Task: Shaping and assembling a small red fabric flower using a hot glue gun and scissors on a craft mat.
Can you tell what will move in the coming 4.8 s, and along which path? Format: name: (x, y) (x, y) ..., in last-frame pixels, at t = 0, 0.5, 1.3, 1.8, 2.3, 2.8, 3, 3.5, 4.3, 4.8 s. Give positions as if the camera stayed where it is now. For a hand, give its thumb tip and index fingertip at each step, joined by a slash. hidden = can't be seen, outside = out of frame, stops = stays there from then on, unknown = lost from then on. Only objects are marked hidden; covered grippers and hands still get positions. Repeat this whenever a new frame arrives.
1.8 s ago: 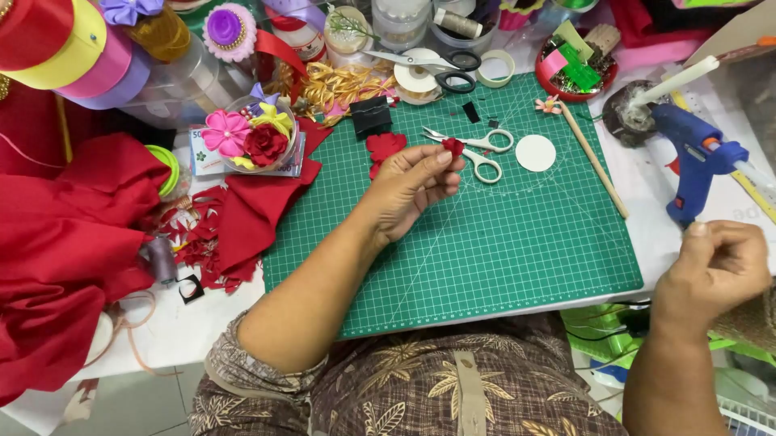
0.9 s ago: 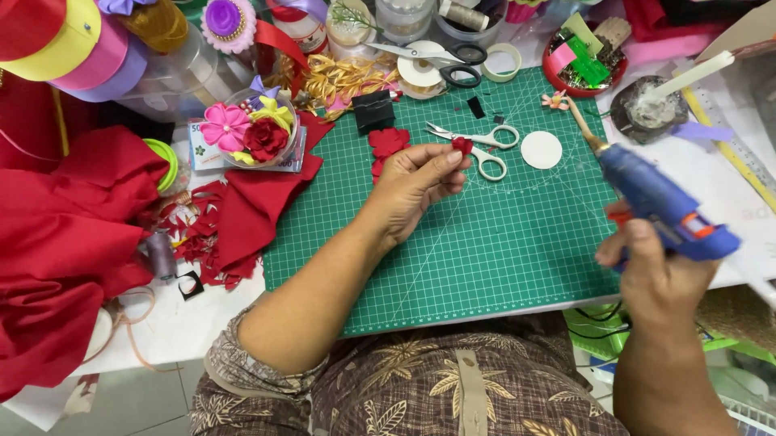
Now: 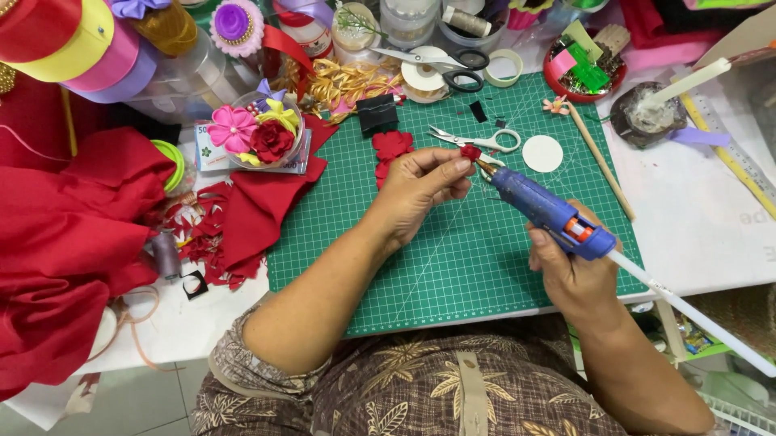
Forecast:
blue hot glue gun: (552, 214) (555, 216) (728, 153) (715, 140) (700, 145) stops
small red fabric rosebud: (470, 153) (470, 153) (466, 149) (464, 148) (461, 147) (457, 144) (446, 135) stops
left hand: (467, 163)/(468, 156) (469, 164)/(469, 157) (462, 164)/(465, 158) (460, 162)/(462, 157) (457, 161)/(461, 156) (453, 159)/(455, 153) (447, 144)/(449, 141) stops
right hand: (532, 225)/(530, 231) (537, 226)/(533, 236) (708, 166)/(701, 175) (694, 150)/(686, 168) (674, 191)/(715, 185) (509, 155)/(489, 137) (473, 156)/(456, 137) (474, 157)/(458, 133) (472, 159)/(454, 138) (473, 157)/(447, 138)

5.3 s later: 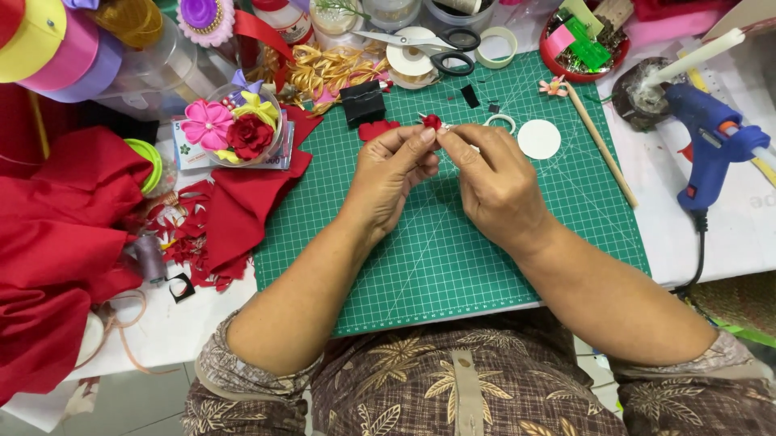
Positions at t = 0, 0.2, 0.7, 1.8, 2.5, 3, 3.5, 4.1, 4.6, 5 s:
small red fabric rosebud: (432, 122) (432, 122) (432, 123) (433, 122) (448, 138) (459, 151) (459, 150) (461, 144) stops
left hand: (434, 132)/(436, 131) (434, 133)/(437, 131) (435, 133)/(436, 131) (436, 134)/(437, 133) (445, 143)/(442, 133) (456, 152)/(458, 142) (453, 150)/(454, 141) (457, 148)/(453, 133) (454, 147)/(452, 134) (415, 121)/(415, 109)
right hand: (463, 147)/(435, 130) (463, 147)/(435, 129) (458, 149)/(433, 130) (467, 151)/(439, 136) (475, 143)/(462, 134) (472, 150)/(470, 144) (473, 143)/(474, 143) (477, 138)/(470, 139) (475, 141)/(473, 140) (474, 140)/(475, 143)

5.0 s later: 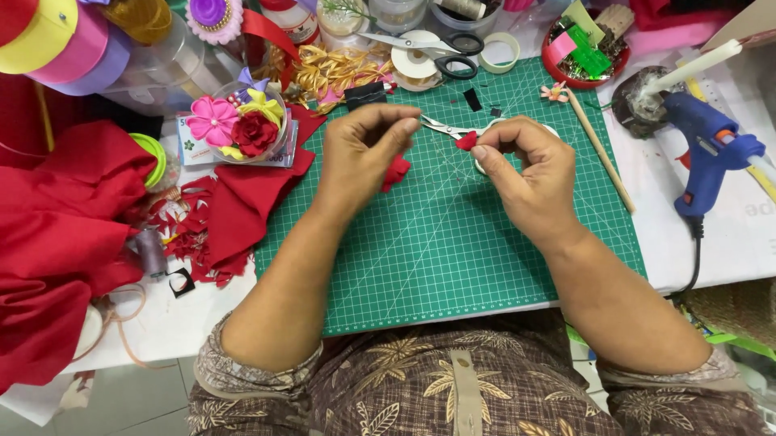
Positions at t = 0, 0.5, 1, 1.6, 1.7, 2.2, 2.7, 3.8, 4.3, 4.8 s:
small red fabric rosebud: (467, 142) (458, 147) (455, 151) (472, 99) (468, 88) (466, 104) (466, 114) (456, 130) (452, 131) (468, 113)
flat red fabric petal cutout: hidden (382, 136) (384, 140) (419, 145) (427, 140) (439, 141) (427, 126) (443, 140) (444, 145) (439, 145)
left hand: (418, 122)/(419, 111) (372, 172)/(367, 154) (369, 160)/(370, 160) (408, 146)/(409, 134) (415, 144)/(416, 133) (424, 141)/(433, 138) (413, 131)/(421, 118) (443, 154)/(443, 149) (445, 151)/(445, 146) (436, 145)/(441, 144)
right hand: (476, 142)/(478, 145) (468, 149)/(471, 151) (466, 152)/(468, 155) (478, 102)/(483, 105) (476, 90)/(481, 93) (472, 109)/(475, 111) (472, 116)/(474, 119) (463, 130)/(463, 131) (455, 133)/(458, 133) (477, 116)/(478, 115)

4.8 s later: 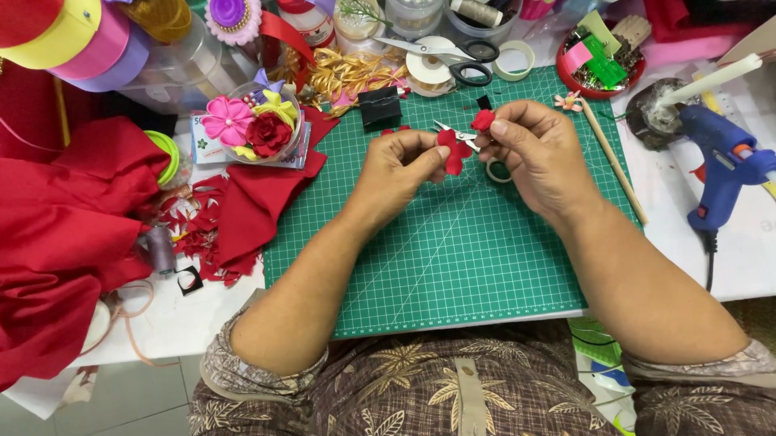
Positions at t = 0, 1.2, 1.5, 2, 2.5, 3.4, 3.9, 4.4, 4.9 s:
small red fabric rosebud: (483, 121) (457, 135) (458, 134) (459, 130) (459, 131) (462, 135) (464, 140) (478, 129) (469, 147)
left hand: (450, 152)/(454, 150) (452, 147)/(453, 131) (453, 147)/(452, 129) (449, 156)/(457, 127) (443, 143)/(455, 127) (455, 150)/(454, 125) (453, 155)/(459, 127) (445, 155)/(451, 135) (468, 162)/(465, 133)
right hand: (492, 124)/(492, 124) (471, 141)/(474, 144) (471, 138)/(473, 143) (472, 137)/(472, 140) (472, 138)/(472, 138) (473, 139)/(476, 146) (470, 141)/(473, 145) (487, 130)/(484, 131) (477, 144)/(469, 148)

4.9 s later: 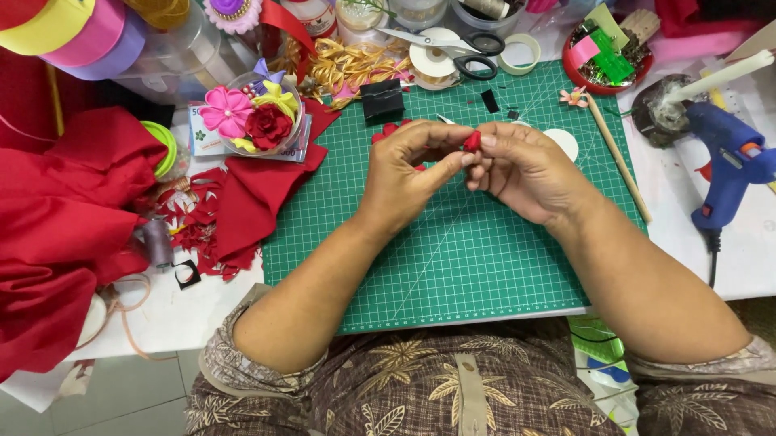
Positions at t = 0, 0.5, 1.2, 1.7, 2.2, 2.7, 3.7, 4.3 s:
small red fabric rosebud: (473, 142) (466, 149) (455, 140) (445, 129) (431, 122) (435, 128) stops
small white-handled scissors: (449, 122) (449, 122) (449, 122) (495, 141) (491, 145) (484, 153) stops
left hand: (472, 157)/(470, 128) (472, 155)/(469, 137) (461, 146)/(459, 142) (453, 141)/(449, 125) (437, 126)/(435, 115) (441, 136)/(440, 124) (438, 137)/(437, 130) (437, 133)/(435, 129)
right hand: (481, 139)/(473, 143) (471, 149)/(460, 149) (538, 110)/(538, 108) (519, 163)/(528, 142) (507, 186)/(512, 157) (497, 189)/(508, 165) (500, 187)/(508, 177) (501, 180)/(514, 179)

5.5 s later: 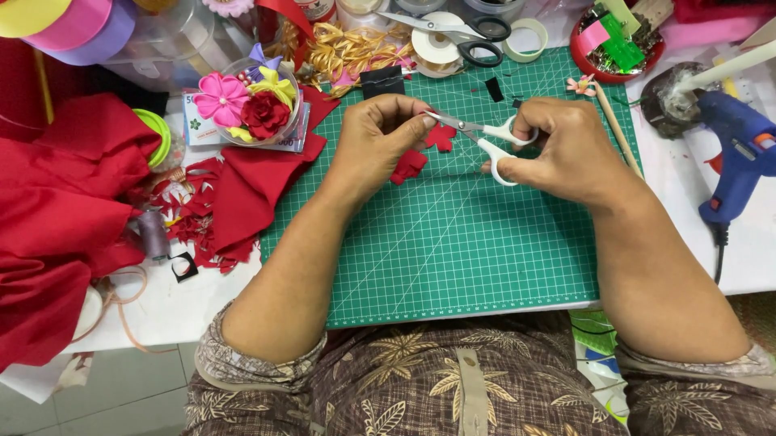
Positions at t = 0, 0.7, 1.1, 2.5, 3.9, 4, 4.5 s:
small red fabric rosebud: (429, 114) (433, 112) (434, 114) (453, 124) (474, 138) stops
small white-handled scissors: (487, 137) (504, 128) (491, 140) (516, 114) (493, 105) stops
left hand: (436, 121)/(436, 114) (438, 116)/(435, 107) (438, 120)/(437, 109) (447, 128)/(448, 122) (479, 149)/(478, 125) (478, 147)/(476, 126) (473, 147)/(473, 131)
right hand: (504, 159)/(519, 149) (511, 163)/(522, 152) (506, 173)/(511, 161) (529, 133)/(543, 108) (483, 138)/(480, 122) (482, 139)/(480, 123) (466, 155)/(472, 120)

